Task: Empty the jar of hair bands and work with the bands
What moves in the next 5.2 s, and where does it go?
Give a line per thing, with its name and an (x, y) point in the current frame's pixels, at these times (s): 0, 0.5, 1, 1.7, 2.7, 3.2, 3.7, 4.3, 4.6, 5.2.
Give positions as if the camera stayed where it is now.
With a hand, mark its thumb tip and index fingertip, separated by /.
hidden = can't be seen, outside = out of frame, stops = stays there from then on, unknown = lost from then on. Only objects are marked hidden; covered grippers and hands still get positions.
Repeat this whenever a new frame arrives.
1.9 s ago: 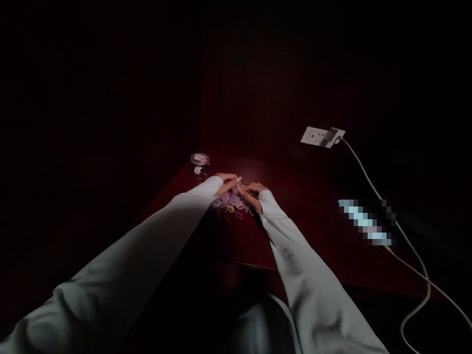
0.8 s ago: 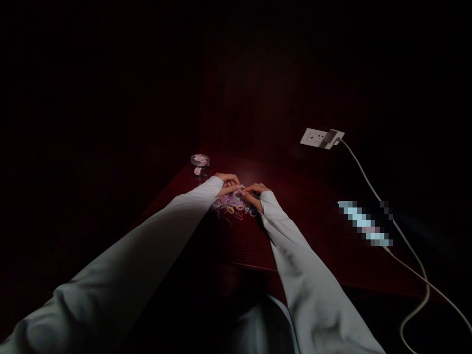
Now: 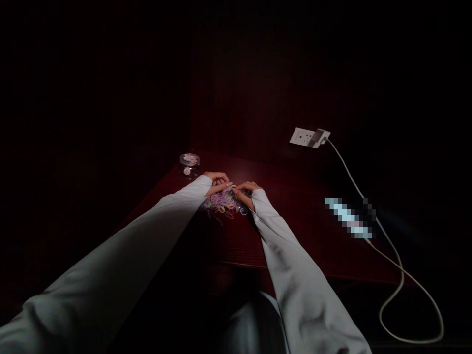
right hand: (229, 189)/(231, 192) (231, 190)/(232, 193) (230, 192)/(230, 194) (227, 200)/(225, 196) (225, 202)/(223, 196) (228, 200)/(225, 196) (238, 179)/(236, 191) (231, 181)/(230, 186) stops

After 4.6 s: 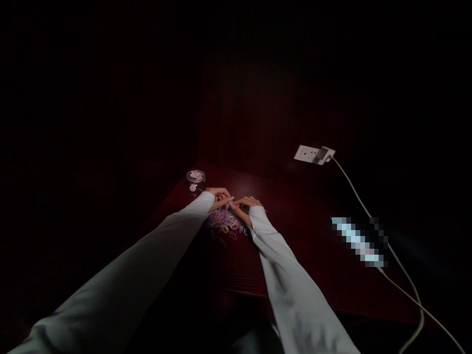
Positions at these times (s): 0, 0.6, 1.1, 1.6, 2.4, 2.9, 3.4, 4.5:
left hand: (233, 199)/(229, 202) (232, 196)/(228, 203) (228, 191)/(227, 198) (231, 197)/(227, 206) stops
right hand: (229, 203)/(230, 207) (232, 201)/(230, 205) (234, 199)/(232, 203) (230, 202)/(229, 205) (231, 204)/(230, 208) (234, 200)/(231, 205) (233, 202)/(232, 206) (267, 196)/(266, 201)

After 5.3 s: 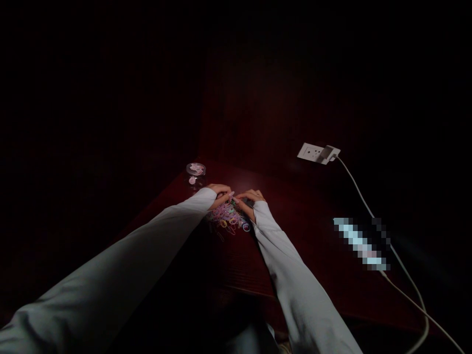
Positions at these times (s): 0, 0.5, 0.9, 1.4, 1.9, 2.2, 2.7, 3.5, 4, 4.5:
small bunch of pink hair bands: (259, 204) (259, 204) (259, 204) (259, 204) (259, 204) (259, 204) (257, 204) (243, 190) (236, 196) (235, 197)
single pink hair band: hidden hidden (235, 201) (255, 192) (261, 200) hidden hidden hidden hidden hidden
right hand: (233, 198)/(233, 199) (233, 201)/(232, 201) (235, 202)/(234, 203) (256, 194)/(255, 196) (264, 201)/(264, 205) (267, 198)/(268, 203) (255, 207)/(255, 196) (241, 189)/(238, 195) (235, 196)/(234, 201) (234, 198)/(233, 201)

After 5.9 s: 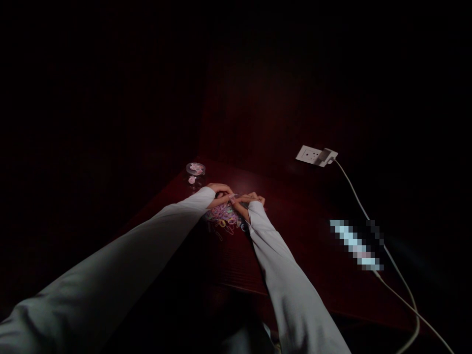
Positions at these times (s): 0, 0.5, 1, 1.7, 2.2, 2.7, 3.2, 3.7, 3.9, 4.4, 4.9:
right hand: (231, 197)/(229, 204) (230, 195)/(228, 196) (233, 193)/(229, 200) (233, 192)/(230, 202) (235, 192)/(230, 201) (240, 188)/(237, 199) (239, 189)/(235, 199) (235, 192)/(233, 201) (235, 193)/(232, 203) stops

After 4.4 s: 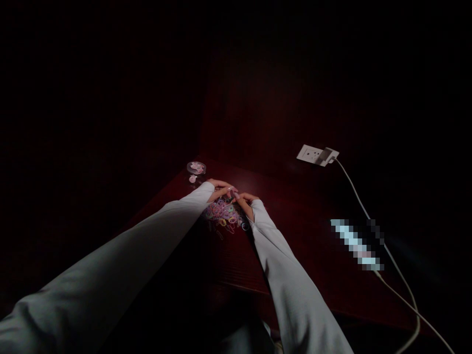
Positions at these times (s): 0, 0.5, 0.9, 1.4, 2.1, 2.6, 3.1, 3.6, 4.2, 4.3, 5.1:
left hand: (231, 189)/(235, 191) (233, 190)/(235, 193) (233, 190)/(234, 193) (234, 190)/(235, 193) (234, 189)/(235, 192) (235, 194)/(238, 189) (235, 194)/(238, 191) (235, 196)/(240, 190) (236, 203)/(242, 193) stops

